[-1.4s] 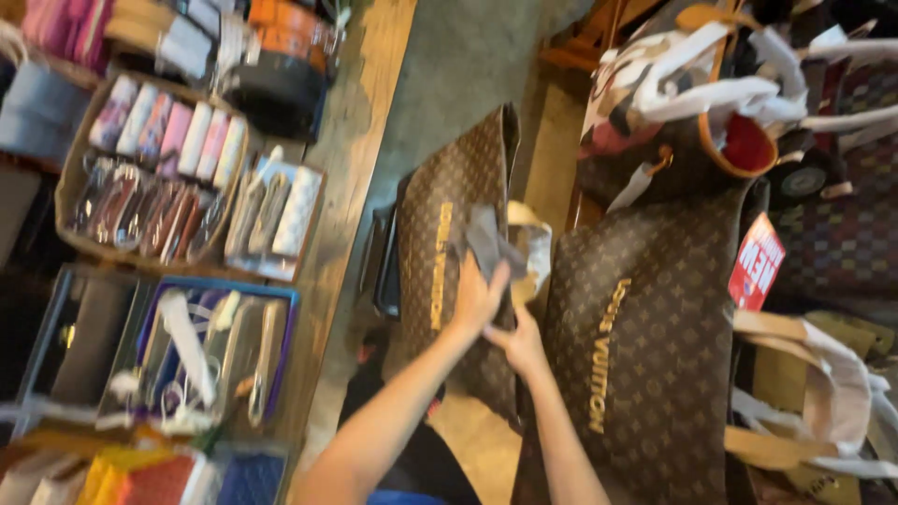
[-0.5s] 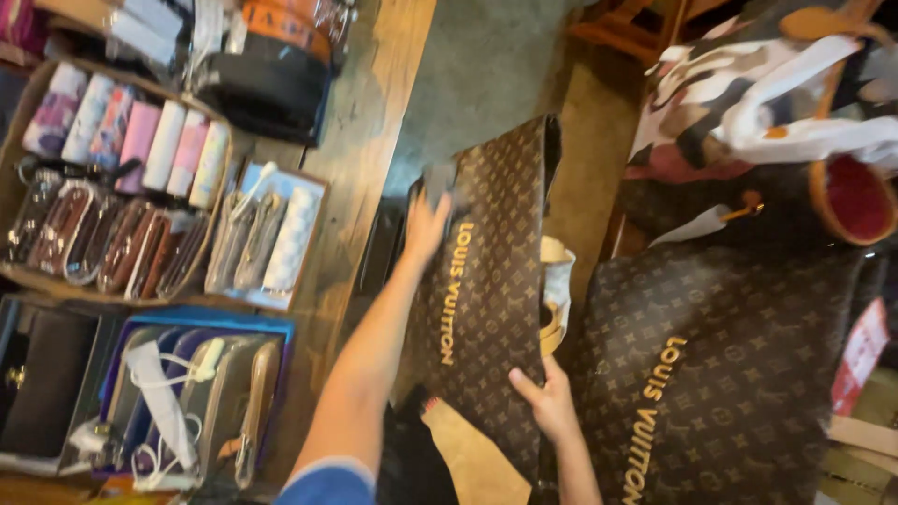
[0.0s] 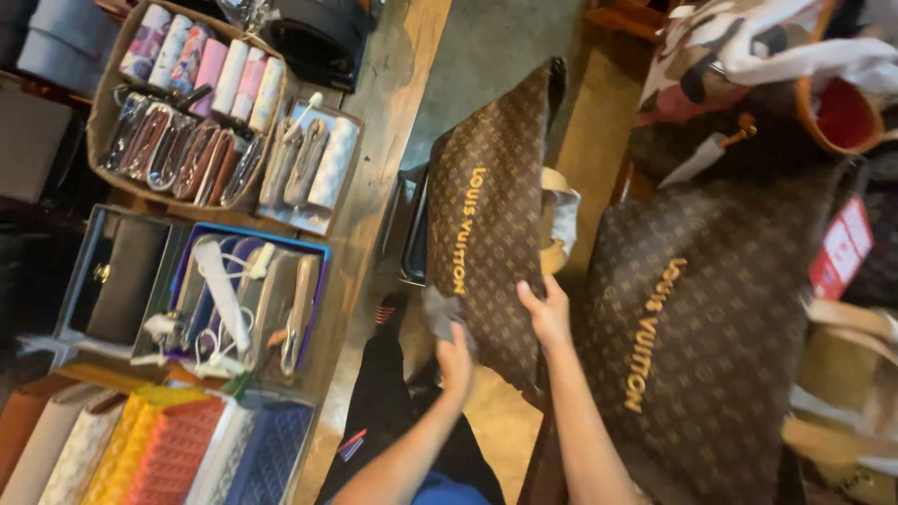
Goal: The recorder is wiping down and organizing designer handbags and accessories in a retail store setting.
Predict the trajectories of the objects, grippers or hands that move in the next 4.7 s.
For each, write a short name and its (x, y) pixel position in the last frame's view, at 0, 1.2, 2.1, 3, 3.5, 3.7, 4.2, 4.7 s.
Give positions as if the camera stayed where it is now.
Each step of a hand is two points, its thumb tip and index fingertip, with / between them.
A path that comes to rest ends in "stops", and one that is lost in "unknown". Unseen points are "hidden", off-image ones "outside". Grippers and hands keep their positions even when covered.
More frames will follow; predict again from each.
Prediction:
brown monogram Louis Vuitton tote: (494, 231) (565, 443) stops
gray cleaning cloth: (446, 316) (544, 443) (527, 391) (555, 291) (547, 325) (604, 297) (848, 128) (839, 134)
left hand: (456, 319)/(461, 317) (475, 428)/(526, 405) (492, 367)/(502, 346) (498, 232)/(503, 222) (473, 204)/(475, 189) (489, 204)/(494, 166) outside outside
right hand: (522, 284)/(524, 271) (576, 441)/(575, 411) (555, 419)/(553, 380) (706, 317)/(685, 302) (764, 335)/(652, 303) (710, 380)/(709, 296) outside outside

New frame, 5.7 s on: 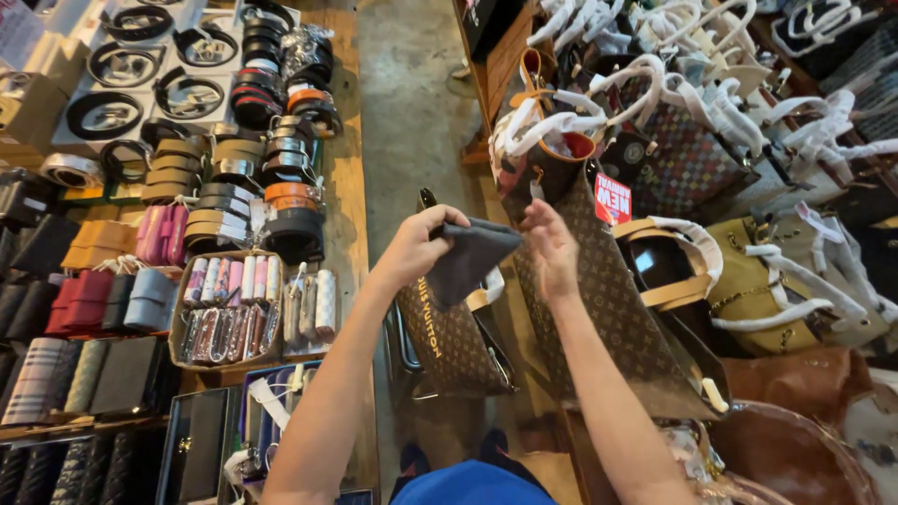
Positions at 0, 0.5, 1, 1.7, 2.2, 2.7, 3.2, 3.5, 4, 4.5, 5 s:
brown monogram Louis Vuitton tote: (452, 325) (452, 325) (435, 291) (445, 297) (433, 304) (439, 302) (434, 305) (418, 313) (414, 308) (404, 292) (406, 278)
gray cleaning cloth: (467, 258) (501, 284) (500, 330) (461, 328) (487, 350) (486, 347) (448, 340) (467, 344) (458, 313) (423, 283) (428, 266)
left hand: (449, 244)/(463, 226) (476, 250)/(477, 232) (472, 304)/(470, 277) (440, 299)/(416, 288) (501, 295)/(498, 289) (496, 329)/(482, 324) (418, 299)/(392, 293) (399, 307)/(369, 304) (395, 305)/(384, 312) (408, 297)/(406, 297) (408, 293)/(402, 293)
right hand: (530, 237)/(521, 218) (538, 274)/(508, 271) (516, 320)/(506, 319) (475, 319)/(465, 320) (476, 333)/(467, 327) (432, 356)/(431, 348) (455, 341)/(445, 335) (487, 334)/(473, 336) (467, 310)/(463, 305) (424, 290)/(425, 277) (419, 272)/(419, 262)

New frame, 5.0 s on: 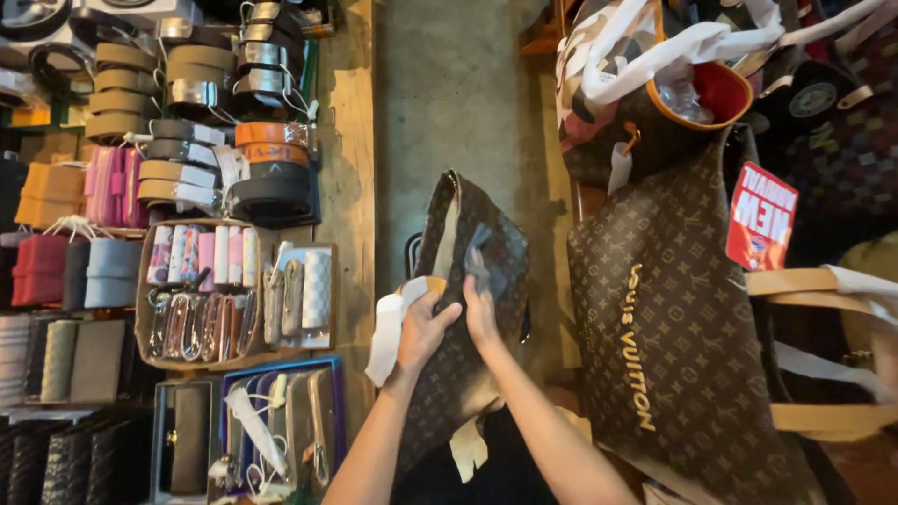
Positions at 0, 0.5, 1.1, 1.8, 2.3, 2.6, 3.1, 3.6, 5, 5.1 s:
brown monogram Louis Vuitton tote: (460, 309) (466, 297) (473, 294) (468, 310) (478, 327) (467, 323) (481, 337) (479, 316) (422, 312) (417, 305)
gray cleaning cloth: (487, 260) (510, 285) (475, 338) (519, 284) (511, 350) (513, 356) (543, 362) (531, 382) (485, 346) (488, 322)
left hand: (461, 310)/(452, 305) (454, 304)/(439, 297) (448, 281)/(439, 282) (450, 298)/(434, 299) (468, 358)/(438, 331) (465, 422)/(434, 399) (495, 407)/(486, 389) (483, 369)/(480, 360) (455, 365)/(459, 333) (449, 349)/(450, 317)
right hand: (474, 271)/(475, 250) (498, 303)/(509, 283) (448, 363)/(457, 327) (500, 287)/(508, 282) (497, 360)/(511, 343) (495, 365)/(503, 342) (529, 379)/(535, 370) (513, 394)/(499, 391) (459, 368)/(466, 341) (454, 343)/(460, 317)

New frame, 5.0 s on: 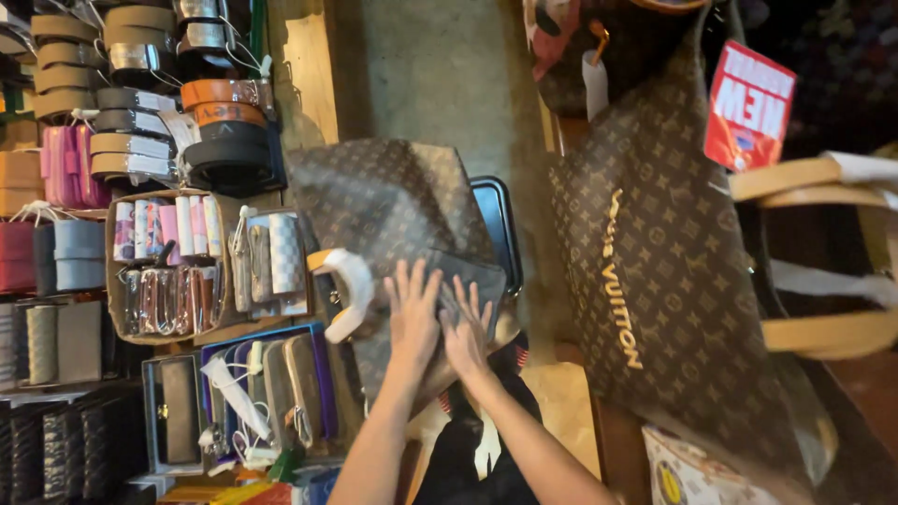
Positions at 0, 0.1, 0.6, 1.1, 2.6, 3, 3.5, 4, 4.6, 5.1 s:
brown monogram Louis Vuitton tote: (396, 252) (391, 245) (397, 236) (403, 250) (392, 281) (446, 274) (467, 262) (464, 260) (498, 295) hidden
gray cleaning cloth: (466, 283) (467, 259) (478, 168) (523, 323) (388, 340) (474, 312) (438, 238) (454, 214) (484, 190) hidden
left hand: (434, 304)/(435, 270) (428, 289)/(426, 255) (446, 269)/(429, 237) (446, 275)/(430, 243) (382, 357)/(368, 345) (456, 329)/(448, 312) (431, 255)/(432, 220) (444, 202)/(461, 195) (465, 173)/(481, 163) unknown
right hand: (439, 307)/(446, 279) (433, 282)/(438, 256) (465, 170)/(462, 173) (511, 330)/(508, 332) (421, 356)/(425, 327) (468, 348)/(492, 300) (461, 317)/(502, 277) (491, 303)/(499, 283) (591, 324)/(603, 297) outside

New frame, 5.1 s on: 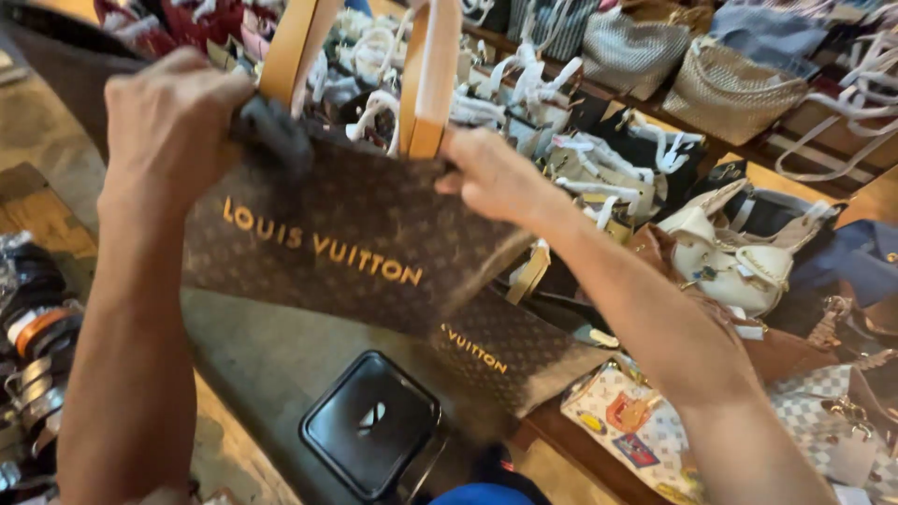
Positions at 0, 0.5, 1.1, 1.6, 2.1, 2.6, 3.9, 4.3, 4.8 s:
brown monogram Louis Vuitton tote: (323, 224) (431, 97) (524, 187) (509, 232) (507, 255) (525, 265) stops
gray cleaning cloth: (274, 136) (420, 140) (520, 143) (472, 198) (491, 184) hidden (508, 159) (528, 107) (422, 77)
mustard yellow chain-strap handbag: (589, 224) (589, 224) (589, 224) (589, 224) (589, 224) (562, 243) (560, 196) (611, 131) (515, 118)
right hand: (446, 184)/(428, 163) (529, 94)/(514, 64) (594, 201)/(600, 189) (553, 236)/(553, 228) (522, 239)/(525, 226) (617, 246)/(623, 235) (633, 201)/(624, 184) (699, 98)/(687, 84) (604, 78)/(602, 73)

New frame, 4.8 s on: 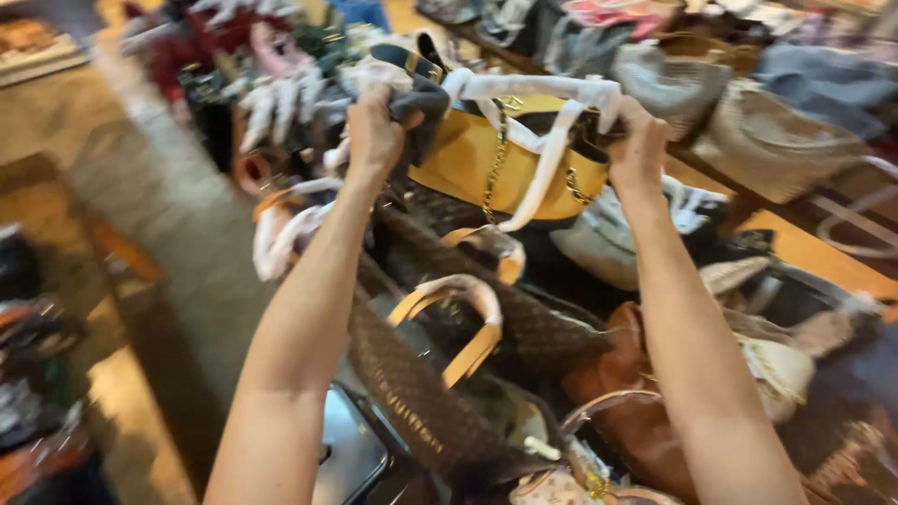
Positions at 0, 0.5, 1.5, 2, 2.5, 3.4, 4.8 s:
gray cleaning cloth: (418, 109) (113, 229) (230, 408) (289, 472) (314, 474) (293, 391) (368, 405)
mustard yellow chain-strap handbag: (508, 157) (188, 255) (274, 429) (281, 428) (290, 427) (277, 426) (281, 409)
left hand: (419, 115)/(400, 100) (107, 212)/(76, 213) (225, 411)/(216, 395) (282, 479)/(284, 454) (305, 474)/(312, 459) (310, 406)/(311, 392) (359, 416)/(358, 407)
right hand: (608, 122)/(605, 117) (335, 184)/(314, 173) (379, 442)/(375, 435) (371, 445)/(367, 429) (368, 460)/(372, 425) (354, 459)/(345, 450) (358, 460)/(348, 450)

